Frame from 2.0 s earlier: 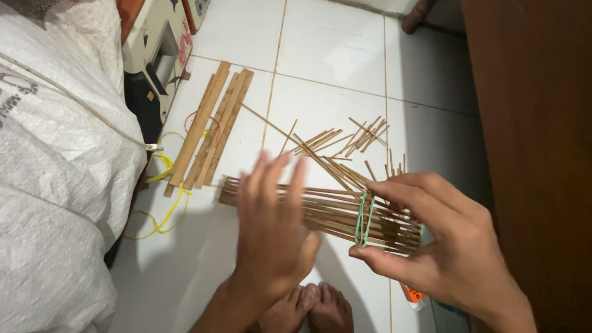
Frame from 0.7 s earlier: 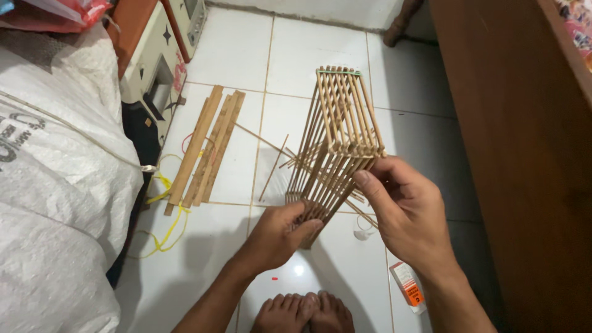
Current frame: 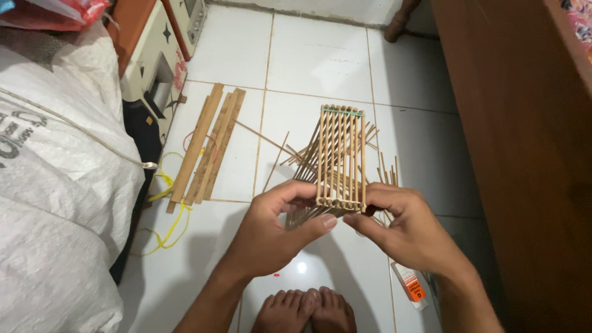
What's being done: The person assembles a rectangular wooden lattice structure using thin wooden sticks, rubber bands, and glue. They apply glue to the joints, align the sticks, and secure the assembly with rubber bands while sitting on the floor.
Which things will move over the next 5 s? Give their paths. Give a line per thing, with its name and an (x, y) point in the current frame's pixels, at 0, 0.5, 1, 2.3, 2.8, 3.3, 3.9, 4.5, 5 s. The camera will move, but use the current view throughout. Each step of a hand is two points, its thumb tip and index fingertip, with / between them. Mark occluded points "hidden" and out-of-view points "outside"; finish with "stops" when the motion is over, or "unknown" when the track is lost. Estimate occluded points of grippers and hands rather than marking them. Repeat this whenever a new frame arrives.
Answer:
wooden stick lattice structure with rubber bands: (335, 165) (329, 173) (327, 175) (325, 170) (322, 164) (327, 193) (324, 146) (334, 158) (331, 157)
left hand: (329, 222)/(329, 198) (318, 199)/(311, 165) (323, 187)/(321, 164) (335, 211)/(326, 224) (329, 186)/(332, 194) (340, 189)/(343, 171) (335, 194)/(340, 180) (340, 193)/(343, 196) (336, 193)/(337, 196)
right hand: (350, 221)/(342, 212) (364, 184)/(353, 199) (363, 184)/(353, 201) (359, 204)/(354, 209) (360, 203)/(351, 194) (355, 187)/(351, 180) (363, 195)/(356, 177) (360, 187)/(355, 196) (358, 189)/(352, 197)

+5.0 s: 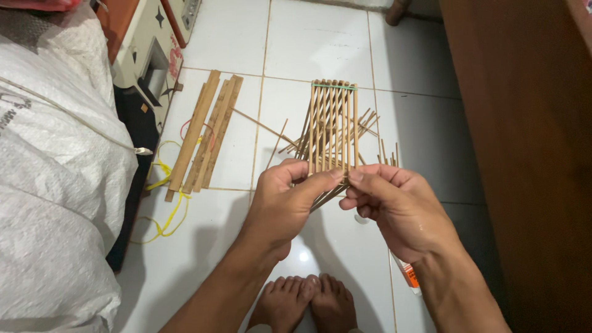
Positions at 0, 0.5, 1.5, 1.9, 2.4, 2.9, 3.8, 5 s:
left hand: (334, 175)/(335, 179) (334, 174)/(336, 176) (329, 190)/(327, 191) stops
right hand: (357, 171)/(351, 180) (357, 171)/(350, 177) (348, 177)/(343, 184) (350, 177)/(345, 179) (348, 171)/(344, 178) (335, 176)/(328, 179) (328, 174)/(321, 176) (325, 167)/(324, 176)

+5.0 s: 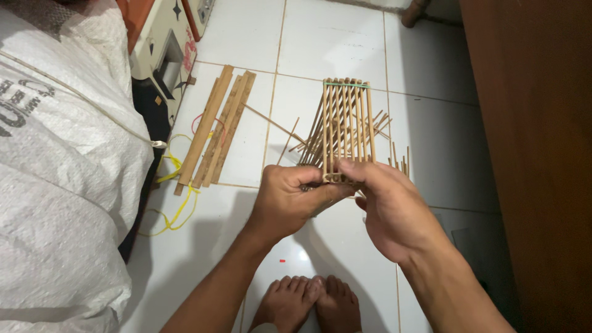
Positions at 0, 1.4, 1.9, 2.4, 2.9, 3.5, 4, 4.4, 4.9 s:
wooden stick lattice structure with rubber bands: (343, 139) (341, 136) (345, 137) (346, 137) (344, 141) (334, 139) (345, 144) (332, 150) (316, 154)
left hand: (343, 189)/(344, 190) (337, 185)/(337, 185) (335, 192)/(335, 160) (340, 185)/(345, 167) (336, 191)/(337, 157) (343, 192)/(331, 147) (344, 198)/(311, 127) (276, 124)/(273, 113) (282, 165)/(303, 140)
right hand: (343, 166)/(341, 176) (334, 169)/(323, 158) (356, 189)/(360, 167) (351, 186)/(359, 171) (353, 195)/(355, 173) (348, 193)/(348, 179) (371, 164)/(384, 121) (356, 179)/(366, 129) (342, 192)/(343, 150)

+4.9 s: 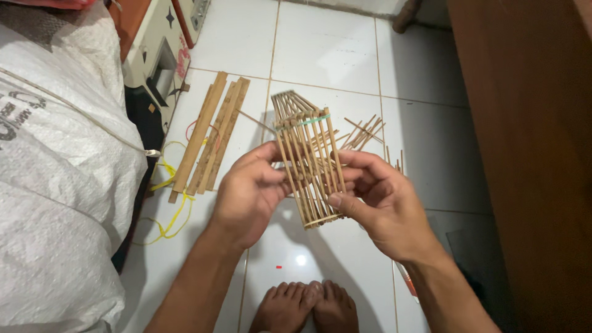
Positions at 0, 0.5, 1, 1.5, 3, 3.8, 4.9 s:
wooden stick lattice structure with rubber bands: (308, 162) (305, 168) (306, 165) (317, 151) (331, 190) (321, 184) (327, 183)
left hand: (274, 173)/(295, 147) (297, 173)/(292, 164) (301, 173)/(306, 166) (312, 204)/(312, 190) (324, 189)/(322, 177) (310, 190)/(303, 183) (307, 205)/(305, 196)
right hand: (334, 199)/(335, 157) (331, 208)/(329, 183) (328, 214)/(325, 192) (343, 165)/(336, 160) (322, 198)/(320, 186) (319, 196)/(314, 182) (317, 231)/(317, 224)

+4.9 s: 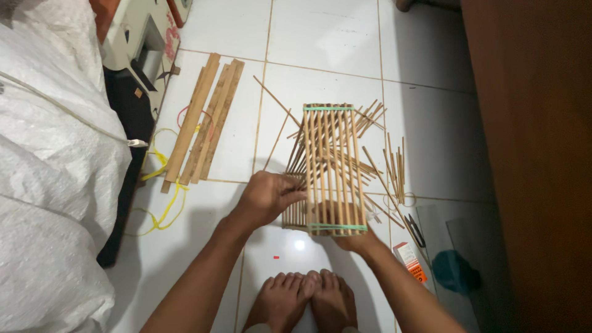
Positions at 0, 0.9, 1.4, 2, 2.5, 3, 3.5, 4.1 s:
wooden stick lattice structure with rubber bands: (327, 172) (329, 169) (338, 171) (338, 169) (343, 168) (311, 166) (345, 161) (351, 160)
left hand: (306, 196)/(303, 186) (300, 227)/(299, 223) (299, 228)/(298, 224) (295, 227)/(296, 217) (289, 231)/(292, 211) (289, 229)/(288, 218) (308, 231)/(307, 218) (307, 233)/(302, 218)
right hand: (316, 222)/(316, 214) (308, 226)/(308, 219) (305, 224)/(311, 224) (308, 225)/(313, 223) (311, 226)/(311, 225) (308, 225)/(311, 222) (306, 228)/(297, 219) (295, 212)/(301, 212)

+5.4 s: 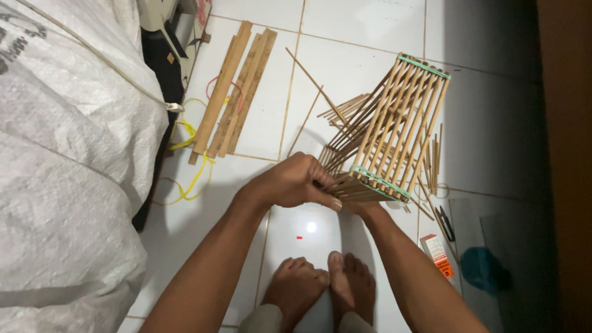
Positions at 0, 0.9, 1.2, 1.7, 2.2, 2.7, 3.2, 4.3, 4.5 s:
wooden stick lattice structure with rubber bands: (387, 137) (403, 140) (387, 132) (371, 163) (332, 146) (319, 141) (313, 153) (307, 148) (307, 149)
left hand: (335, 207)/(333, 195) (316, 281)/(318, 283) (316, 282)/(318, 282) (298, 211)/(307, 170) (324, 252)/(327, 243) (317, 224)/(313, 208) (323, 225)/(319, 180) (337, 217)/(330, 176) (338, 218)/(328, 178)
right hand: (326, 195)/(328, 192) (324, 190)/(331, 182) (324, 194)/(331, 180) (318, 193)/(325, 189) (331, 176)/(334, 171) (324, 200)/(338, 181) (327, 204)/(338, 185) (350, 196)/(352, 183) (346, 188)/(350, 180)

